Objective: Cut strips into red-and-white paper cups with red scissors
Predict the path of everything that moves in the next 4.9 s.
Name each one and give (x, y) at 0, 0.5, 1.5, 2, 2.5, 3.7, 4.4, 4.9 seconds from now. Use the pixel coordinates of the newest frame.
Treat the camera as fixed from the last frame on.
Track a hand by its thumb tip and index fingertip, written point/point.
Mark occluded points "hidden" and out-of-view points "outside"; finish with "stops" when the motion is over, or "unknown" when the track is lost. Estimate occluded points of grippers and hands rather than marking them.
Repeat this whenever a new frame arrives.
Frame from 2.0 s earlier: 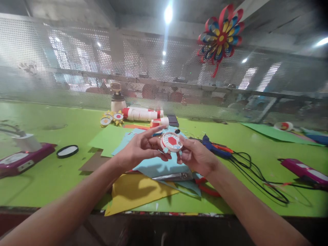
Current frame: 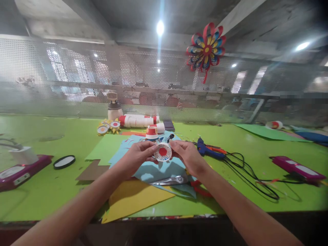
round paper flower with red center and blue petals: (163, 152) (164, 156) (165, 151) (162, 148) (158, 152) (159, 152) (159, 151) (154, 144)
left hand: (159, 147)/(162, 152) (160, 149)/(162, 154) (157, 154)/(162, 149) (155, 148)/(161, 148) (153, 142)/(160, 149) (149, 140)/(154, 147) (157, 149)/(159, 151) (154, 143)/(156, 146)
right hand: (170, 142)/(168, 152) (169, 145)/(169, 152) (172, 150)/(171, 152) (174, 146)/(170, 147) (165, 153)/(164, 152) (167, 150)/(165, 151) (167, 148)/(165, 151) (172, 139)/(170, 148)

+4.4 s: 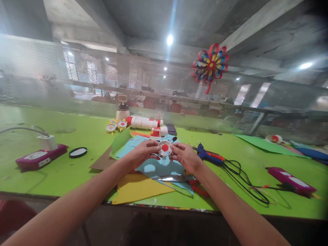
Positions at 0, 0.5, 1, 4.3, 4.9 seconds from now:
round paper flower with red center and blue petals: (165, 148) (161, 142) (154, 136) (110, 125) (114, 122)
left hand: (162, 147)/(164, 149) (159, 142)/(161, 144) (154, 138)/(154, 140) unknown
right hand: (171, 146)/(169, 149) (175, 139)/(172, 148) (168, 146)/(169, 153) (164, 157)/(164, 163) (163, 158)/(163, 164)

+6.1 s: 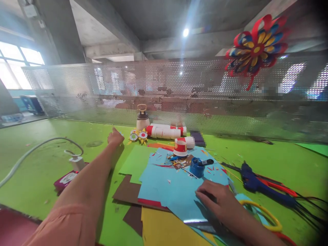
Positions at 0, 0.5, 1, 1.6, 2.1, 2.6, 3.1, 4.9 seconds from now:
red-and-white paper cup: (180, 147) (180, 147) (180, 147) (180, 147) (180, 147) (180, 147) (180, 147) (204, 146)
left hand: (123, 135)/(119, 133) (130, 135)/(128, 133) (131, 126)/(128, 124) (248, 184)/(260, 185) unknown
right hand: (197, 192)/(198, 200) (197, 192)/(199, 200) (197, 193)/(197, 199) (197, 192)/(196, 195) (196, 192)/(195, 194) (198, 193)/(197, 196) (246, 159)/(251, 174) (200, 143)/(199, 139)

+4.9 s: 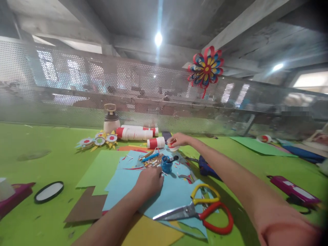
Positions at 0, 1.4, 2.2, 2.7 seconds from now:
right hand: (170, 142)/(169, 139) (171, 134)/(172, 134) unknown

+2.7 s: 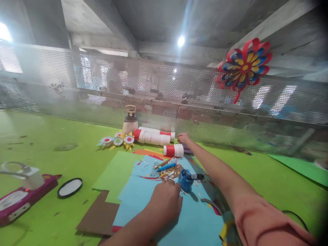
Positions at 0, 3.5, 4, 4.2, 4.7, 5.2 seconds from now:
short stack of red-and-white paper cups: (173, 150) (173, 150) (170, 150) (175, 148) (199, 139) (211, 188)
left hand: (180, 198)/(179, 196) (182, 199)/(179, 197) (180, 197)/(179, 195) (180, 197)/(179, 197) (177, 167)/(175, 162) (203, 196)/(190, 164)

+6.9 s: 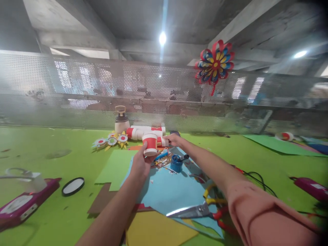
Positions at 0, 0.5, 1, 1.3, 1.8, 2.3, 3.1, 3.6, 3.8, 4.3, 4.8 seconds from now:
red-and-white paper cup: (150, 144) (164, 147) (179, 155) (181, 156) (183, 152) (167, 147) (159, 143) (165, 156) (169, 163) (170, 169) (166, 166)
scissors with red and yellow handles: (205, 210) (205, 210) (205, 210) (205, 210) (205, 210) (205, 210) (207, 209) (216, 189) (212, 189) (230, 184) (212, 187)
left hand: (148, 142)/(149, 143) (164, 148)/(166, 145) (180, 163)/(176, 143) (181, 164)/(176, 144) (183, 160)/(174, 144) (163, 145)/(163, 142) (152, 139)/(154, 140) (159, 147)/(164, 147) (166, 153)/(170, 154) (171, 158)/(171, 159) (165, 155)/(166, 156)

